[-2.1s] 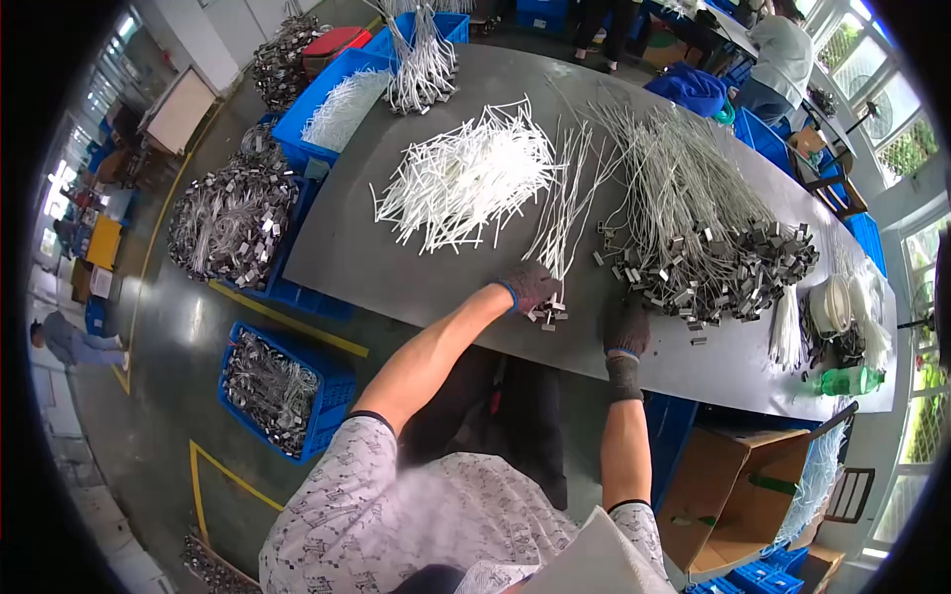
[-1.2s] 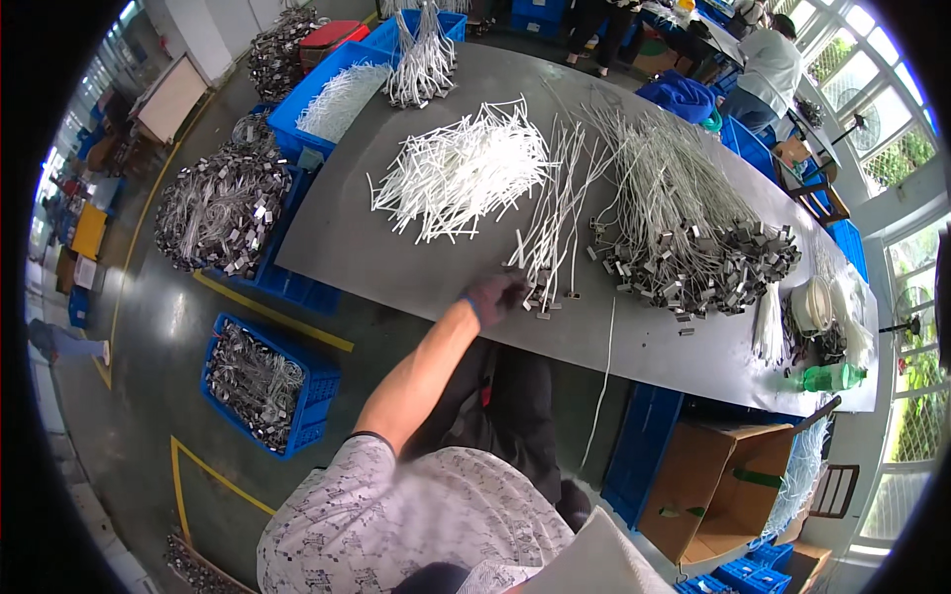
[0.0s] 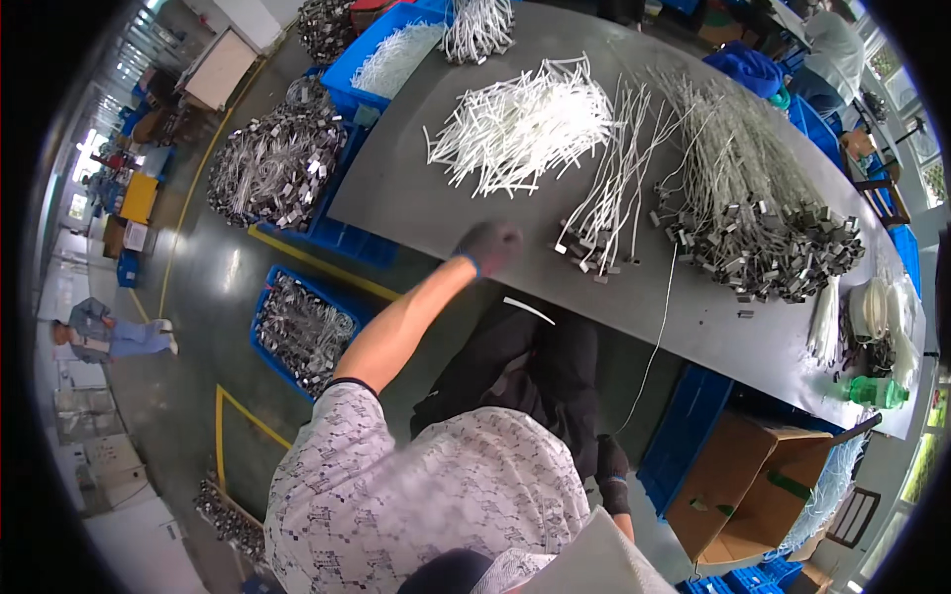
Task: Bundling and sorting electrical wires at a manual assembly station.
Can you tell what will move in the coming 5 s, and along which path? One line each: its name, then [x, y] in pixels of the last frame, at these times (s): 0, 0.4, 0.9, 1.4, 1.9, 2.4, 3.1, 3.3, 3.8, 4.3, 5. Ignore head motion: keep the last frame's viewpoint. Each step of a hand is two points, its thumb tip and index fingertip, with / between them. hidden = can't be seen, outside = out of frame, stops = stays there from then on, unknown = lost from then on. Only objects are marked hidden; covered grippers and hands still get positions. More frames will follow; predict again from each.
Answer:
long wire with metal end plate: [657, 345] [670, 343] [675, 349] [678, 355] [648, 370] [654, 381] [670, 299] [644, 299] [626, 312] [626, 326] [629, 323]
short white sleeve: [529, 309] [548, 310] [527, 298] [510, 288] [500, 287] [502, 293] [654, 215] [650, 175] [612, 156] [614, 172] [655, 325]
left hand: [514, 239]/[510, 241] [535, 310]/[544, 303] [540, 313]/[537, 307] [527, 316]/[523, 313] [489, 298]/[488, 291] [475, 303]/[475, 300] [638, 242]/[639, 231] [645, 212]/[644, 202] [614, 187]/[608, 170] [616, 203]/[606, 185] [571, 201]/[567, 193]
right hand: [603, 445]/[601, 438] [615, 441]/[613, 432] [607, 445]/[606, 439] [600, 449]/[600, 440] [593, 465]/[592, 460] [591, 478]/[590, 473] [615, 409]/[612, 401] [614, 410]/[612, 402] [605, 419]/[604, 414] [601, 430]/[600, 423] [606, 440]/[604, 434]

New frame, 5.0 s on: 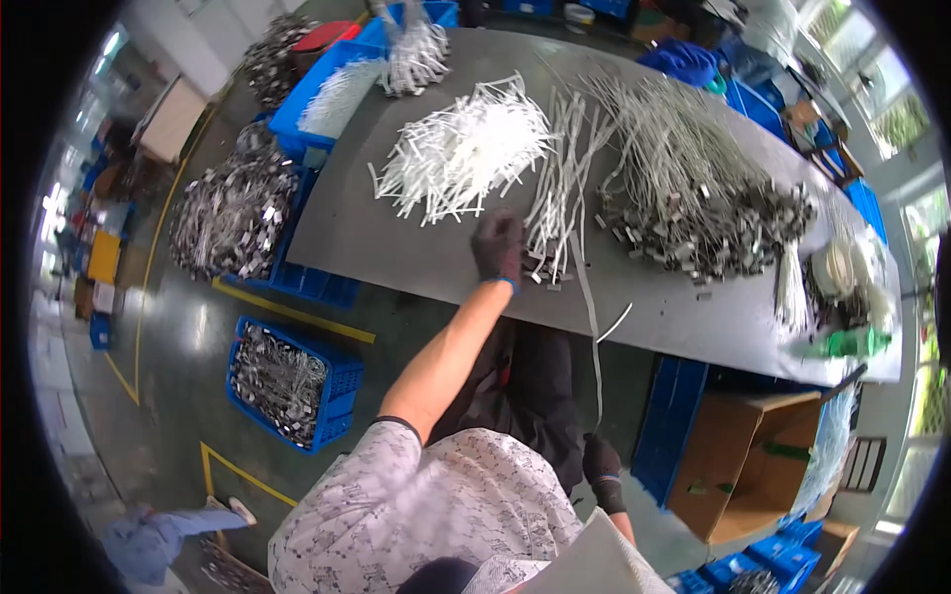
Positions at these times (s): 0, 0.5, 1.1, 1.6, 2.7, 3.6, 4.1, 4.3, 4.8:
long wire with metal end plate: [593, 327] [660, 372] [594, 329] [596, 327] [599, 211] stops
short white sleeve: [615, 322] [630, 326] [577, 222] [571, 193] [590, 245] [598, 251] stops
long wire with metal end plate: hidden hidden hidden hidden hidden [648, 381] [599, 319] [608, 293] [593, 327]
short white sleeve: hidden hidden hidden hidden hidden [513, 204] [562, 191] [560, 206] [539, 188]
left hand: [515, 217]/[511, 209] [602, 334]/[598, 332] [583, 238]/[585, 241] [576, 221]/[583, 224] [580, 260]/[574, 263] [515, 221]/[516, 219] [575, 208]/[579, 214] [572, 227]/[573, 234] [555, 208]/[560, 217]
right hand: [591, 443]/[587, 437] [589, 471]/[589, 462] [588, 425]/[585, 419] [589, 435]/[587, 432] [683, 302]/[704, 293] [584, 505]/[582, 500] [594, 411]/[592, 404] [590, 414]/[587, 408] [592, 434]/[589, 428]

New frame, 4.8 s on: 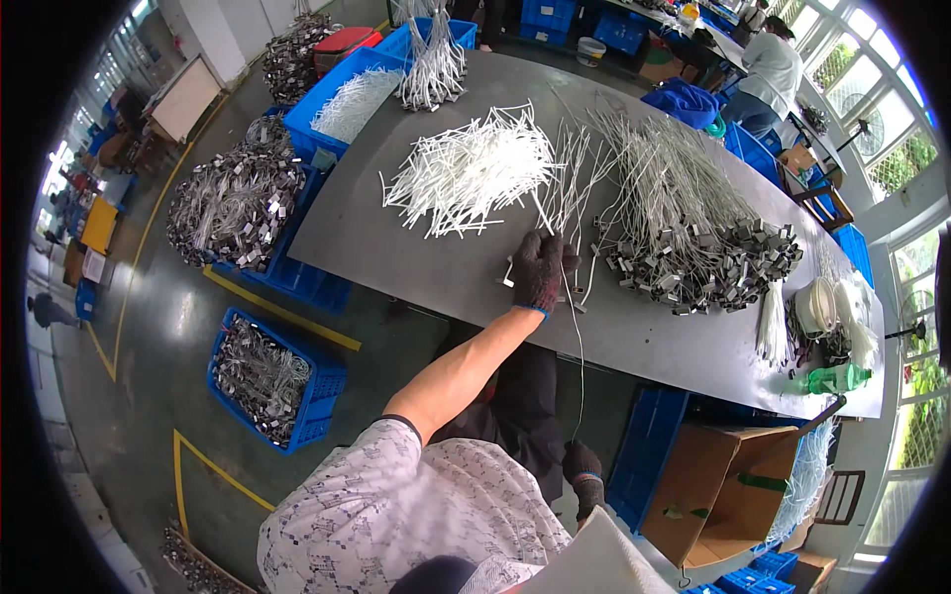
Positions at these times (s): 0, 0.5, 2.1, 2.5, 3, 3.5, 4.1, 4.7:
long wire with metal end plate: [580, 349] [610, 243] hidden hidden hidden hidden hidden hidden
short white sleeve: [542, 212] [604, 305] hidden hidden hidden hidden hidden hidden
long wire with metal end plate: hidden hidden [682, 301] [630, 403] [590, 335] [589, 355] [606, 255] [585, 245]
short white sleeve: hidden hidden [454, 251] [505, 230] [558, 217] [577, 217] [608, 294] [581, 276]
left hand: [556, 232]/[560, 242] [602, 359]/[600, 359] [463, 265]/[465, 273] [508, 251]/[510, 253] [575, 236]/[583, 243] [582, 250]/[584, 253] [616, 333]/[617, 332] [567, 270]/[558, 271]
right hand: [570, 454]/[568, 449] [618, 346]/[614, 337] [669, 340]/[678, 338] [563, 499]/[563, 500] [578, 439]/[578, 438] [572, 459]/[572, 458] [624, 347]/[612, 337] [670, 321]/[695, 315]

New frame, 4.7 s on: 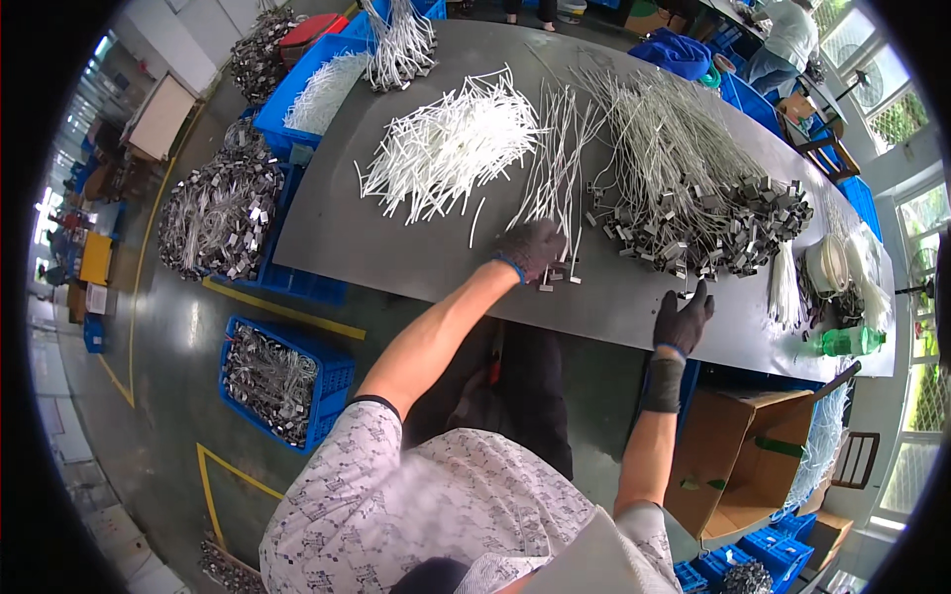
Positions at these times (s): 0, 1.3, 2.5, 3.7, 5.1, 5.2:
long wire with metal end plate: hidden [583, 325] [591, 211] hidden hidden hidden
short white sleeve: [475, 221] [535, 179] [585, 249] hidden hidden hidden
long wire with metal end plate: hidden hidden hidden [665, 317] [618, 223] [624, 187]
short white sleeve: hidden hidden hidden [480, 214] [614, 276] [608, 279]
left hand: [561, 244]/[552, 245] [558, 199]/[562, 206] [589, 262]/[579, 272] [485, 236]/[485, 235] [607, 310]/[597, 311] [597, 318]/[591, 316]
right hand: [677, 291]/[703, 284] [589, 423]/[588, 422] [644, 290]/[654, 280] [624, 405]/[627, 401] [601, 336]/[593, 329] [593, 323]/[586, 310]

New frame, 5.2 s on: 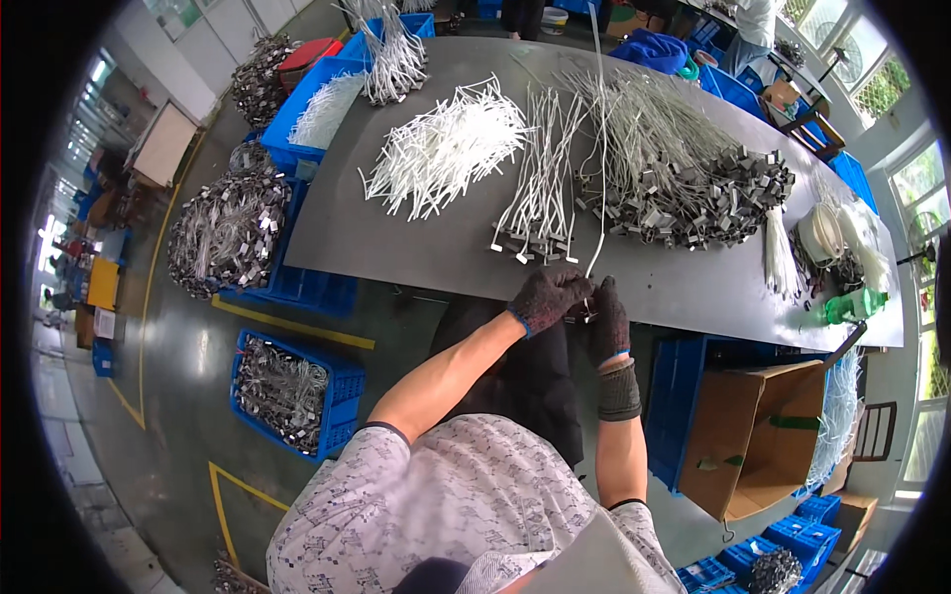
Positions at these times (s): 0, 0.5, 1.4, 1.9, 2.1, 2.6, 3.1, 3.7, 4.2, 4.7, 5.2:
long wire with metal end plate: [603, 163] [566, 187] hidden hidden hidden hidden hidden hidden hidden hidden hidden
short white sleeve: [599, 249] [568, 226] hidden hidden hidden hidden hidden hidden hidden hidden hidden
bundle of white-sleeved wires: [542, 190] [542, 190] [554, 196] [543, 241] [550, 161] [498, 148] [534, 153] [517, 156] [571, 148] [532, 167] [550, 187]
white tie strip: hidden hidden hidden hidden hidden hidden [767, 278] [736, 264] [626, 226] [572, 228] [498, 232]
left hand: [591, 285]/[587, 286] [560, 250]/[553, 256] [557, 254]/[550, 253] [592, 211]/[595, 222] [595, 159]/[590, 167] [503, 118]/[500, 114] [527, 130]/[529, 128] [515, 135]/[517, 131] [567, 160]/[573, 152] [554, 189]/[534, 195] [560, 188]/[556, 197]
right hand: [589, 293]/[581, 283] [581, 245]/[584, 248] [554, 241]/[558, 240] [584, 340]/[583, 332] [573, 289]/[583, 263] [700, 292]/[704, 286] [763, 287]/[763, 289] [707, 305]/[712, 306] [605, 245]/[607, 245] [498, 249]/[498, 250] [525, 243]/[512, 238]

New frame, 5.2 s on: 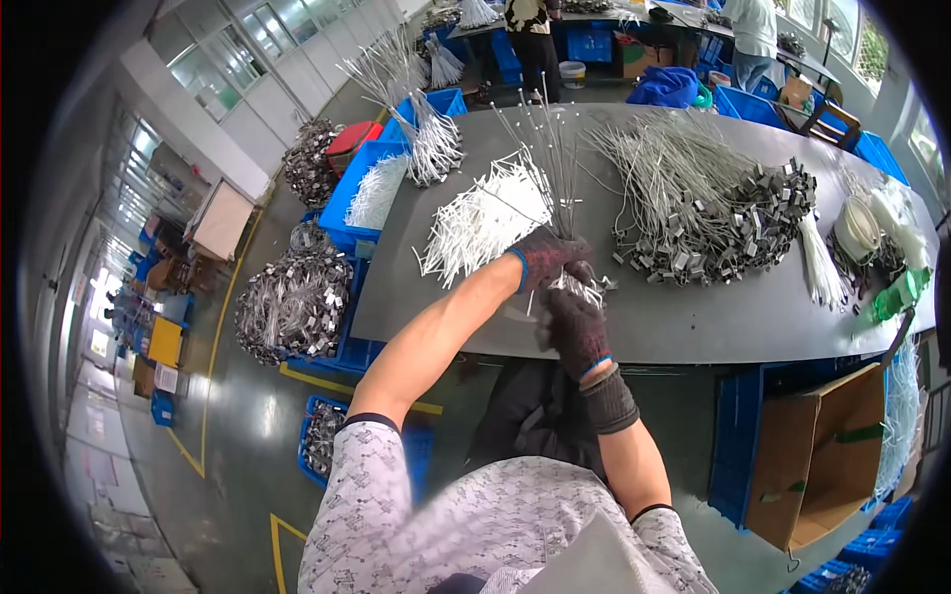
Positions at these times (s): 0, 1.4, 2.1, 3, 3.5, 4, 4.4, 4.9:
white tie strip: [535, 297] [570, 182] [571, 253] [583, 248] [575, 252] stops
left hand: [587, 249]/[586, 257] [581, 212]/[585, 217] [580, 217]/[580, 226] [550, 229]/[557, 241] [581, 223]/[586, 224] [578, 237]/[580, 235] [574, 240]/[571, 234] [582, 247]/[579, 245]
right hand: [560, 303]/[548, 300] [586, 231]/[581, 234] [589, 231]/[586, 230] [606, 257]/[603, 258] [599, 216]/[593, 216] [590, 258]/[585, 251] [586, 260]/[584, 257] [588, 265]/[593, 259]

